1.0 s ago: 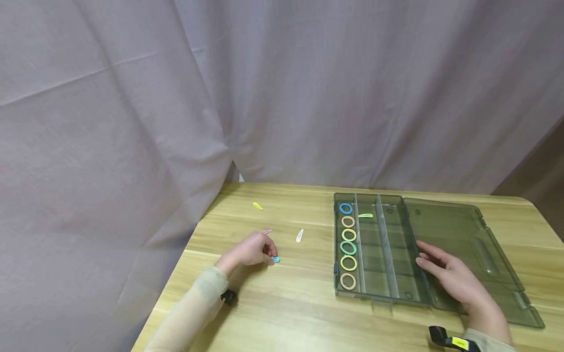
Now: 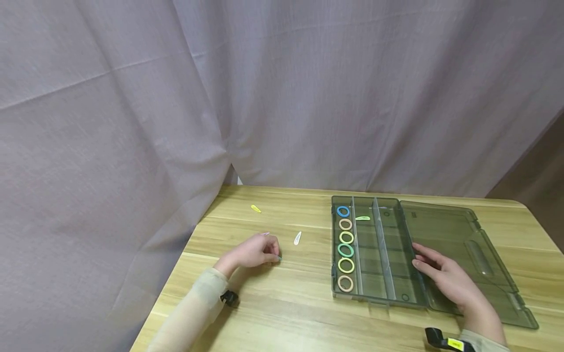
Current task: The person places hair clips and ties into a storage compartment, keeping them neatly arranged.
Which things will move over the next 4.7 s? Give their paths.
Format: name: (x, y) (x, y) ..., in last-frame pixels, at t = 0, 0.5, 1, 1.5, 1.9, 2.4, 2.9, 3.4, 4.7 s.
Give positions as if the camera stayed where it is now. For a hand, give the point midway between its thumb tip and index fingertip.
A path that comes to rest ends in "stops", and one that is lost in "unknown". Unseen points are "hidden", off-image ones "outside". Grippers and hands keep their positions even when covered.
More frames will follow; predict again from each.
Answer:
blue snap hair clip: (279, 259) (291, 246) (296, 235) (294, 236) (293, 232) (301, 222) (331, 215) (354, 220) (367, 223)
left hand: (287, 257) (300, 242) (304, 234) (301, 233) (301, 231) (309, 221) (340, 216) (360, 220) (375, 221)

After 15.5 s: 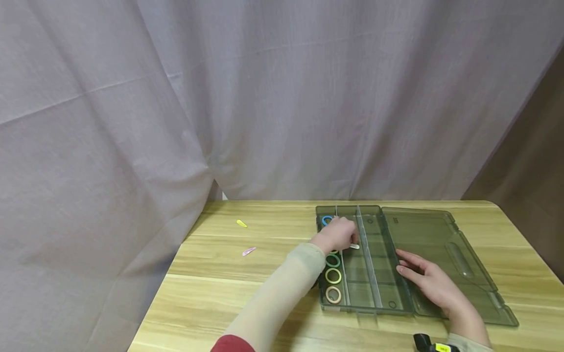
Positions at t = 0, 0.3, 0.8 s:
left hand: (359, 240) (362, 240) (348, 232)

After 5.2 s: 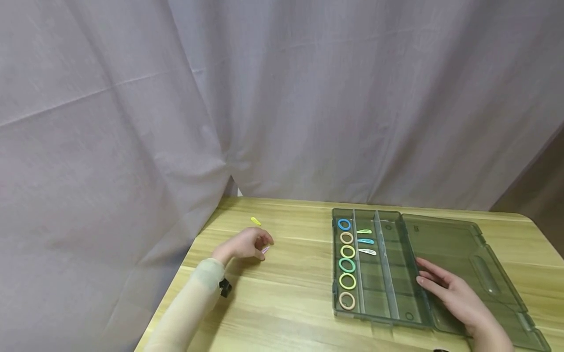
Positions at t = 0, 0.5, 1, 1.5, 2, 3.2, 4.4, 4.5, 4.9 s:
pink snap hair clip: (265, 250) (269, 254) (270, 253) (269, 253) (267, 256) (283, 250) (346, 247) (351, 249) (367, 254)
left hand: (278, 251) (282, 253) (282, 251) (279, 253) (278, 254) (294, 251) (354, 248) (359, 250) (378, 254)

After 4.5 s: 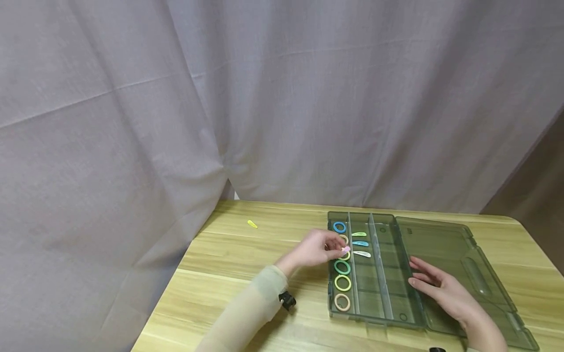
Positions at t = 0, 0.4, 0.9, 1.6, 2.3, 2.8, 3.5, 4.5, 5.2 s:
pink snap hair clip: (345, 250) (361, 255) (369, 260) (367, 266) stops
left hand: (354, 251) (373, 256) (377, 260) (373, 265) (374, 266) (373, 265) (380, 253) (280, 226) (261, 223)

